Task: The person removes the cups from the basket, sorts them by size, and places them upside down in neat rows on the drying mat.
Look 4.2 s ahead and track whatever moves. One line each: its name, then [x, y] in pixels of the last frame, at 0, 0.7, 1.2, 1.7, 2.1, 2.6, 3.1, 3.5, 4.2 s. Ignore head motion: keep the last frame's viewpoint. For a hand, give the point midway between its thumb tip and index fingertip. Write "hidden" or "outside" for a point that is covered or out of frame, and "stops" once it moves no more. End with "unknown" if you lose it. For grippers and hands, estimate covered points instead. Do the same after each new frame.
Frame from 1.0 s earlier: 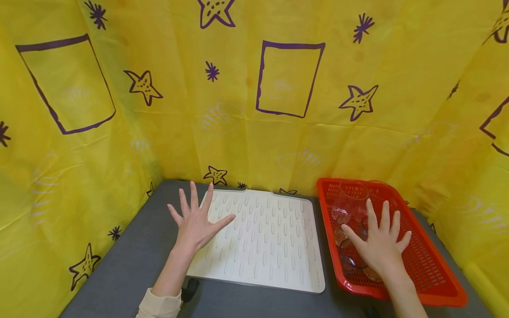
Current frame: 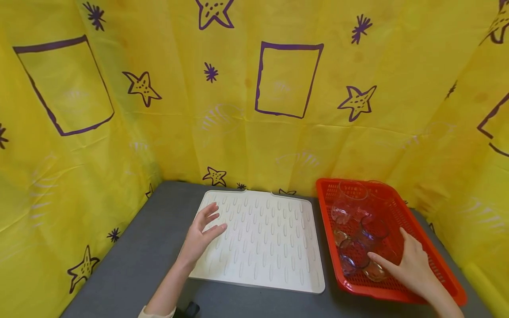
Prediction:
green glass cup: [379, 266] [381, 262] [381, 263] [389, 256] [392, 248] [365, 236] [331, 235] [305, 241] [278, 251]
left hand: [217, 216] [225, 228] [226, 231] [229, 233] [231, 234] [237, 238] [247, 241] [255, 244] [267, 252]
right hand: [388, 242] [379, 260] [380, 261] [389, 254] [390, 244] [362, 231] [324, 232] [299, 239] [272, 254]

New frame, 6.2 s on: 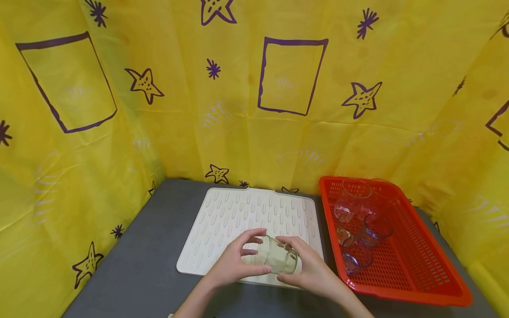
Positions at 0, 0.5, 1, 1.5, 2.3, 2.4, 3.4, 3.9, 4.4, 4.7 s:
green glass cup: [278, 254] [276, 252] [268, 246] [258, 234] [242, 203] [239, 202] [231, 202] stops
left hand: [265, 251] [260, 247] [251, 242] [219, 229] [192, 230] stops
right hand: [274, 260] [274, 254] [273, 248] [263, 235] [239, 199] [237, 198] [226, 196] [233, 195] [263, 206] [298, 214]

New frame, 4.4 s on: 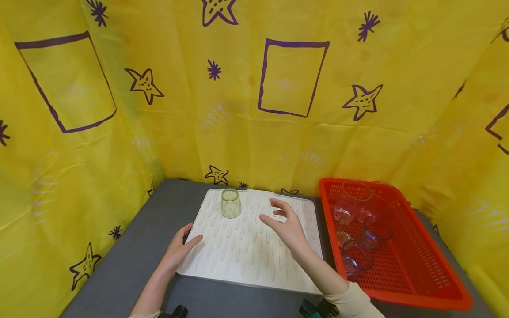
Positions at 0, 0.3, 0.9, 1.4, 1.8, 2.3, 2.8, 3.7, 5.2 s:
blue glass cup: [357, 259] [357, 259] [357, 259] [357, 259] [358, 259] [357, 257] [360, 259] [371, 239] [284, 245]
left hand: [192, 233] [192, 233] [192, 233] [192, 233] [192, 233] [192, 233] [192, 233] [192, 233] [276, 247]
right hand: [263, 208] [298, 216] [353, 238] [359, 257] [357, 259] [356, 258] [358, 257] [369, 234] [282, 242]

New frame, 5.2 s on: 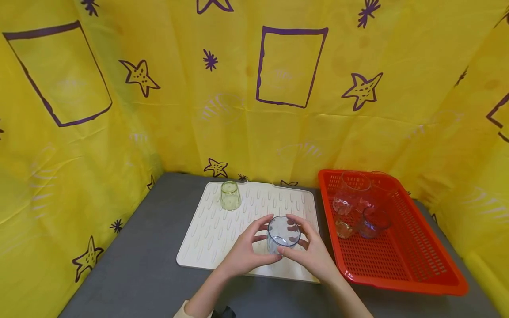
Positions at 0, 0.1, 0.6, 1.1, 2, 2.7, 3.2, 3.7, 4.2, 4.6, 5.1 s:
blue glass cup: [283, 235] [281, 237] [278, 239] [273, 235] [273, 234] [277, 243] [275, 245] [274, 241] [269, 237] [263, 230] [261, 209]
left hand: [275, 237] [276, 237] [274, 238] [268, 233] [265, 231] [261, 231] [260, 239] [257, 235] [253, 232] [230, 224] [196, 230]
right hand: [281, 233] [279, 235] [276, 236] [280, 235] [277, 240] [276, 247] [276, 249] [278, 242] [277, 239] [270, 227] [263, 206]

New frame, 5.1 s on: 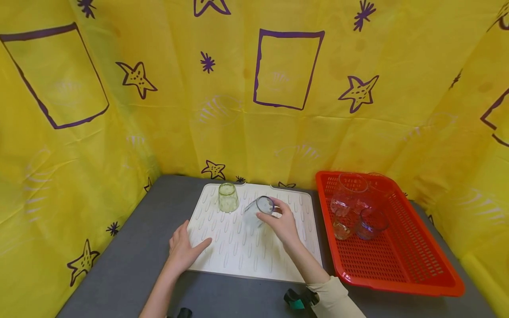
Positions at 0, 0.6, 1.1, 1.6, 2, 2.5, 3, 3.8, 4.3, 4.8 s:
blue glass cup: [258, 211] [257, 202] stops
right hand: [261, 207] [255, 196] [251, 195] [252, 195] [257, 191] [278, 194] [326, 201] [374, 218] [380, 222] [375, 223]

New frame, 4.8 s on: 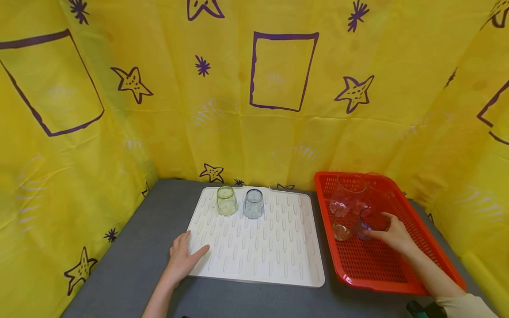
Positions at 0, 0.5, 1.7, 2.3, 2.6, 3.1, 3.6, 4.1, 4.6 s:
blue glass cup: [371, 224] [372, 224] [384, 221] [372, 220] [358, 220] [332, 221] [305, 230] [287, 243] [277, 252]
left hand: [194, 242] [194, 242] [193, 242] [194, 242] [194, 242] [199, 240] [240, 236] [263, 245] [271, 253]
right hand: [374, 224] [374, 223] [385, 219] [374, 215] [360, 214] [333, 217] [304, 227] [283, 243] [274, 254]

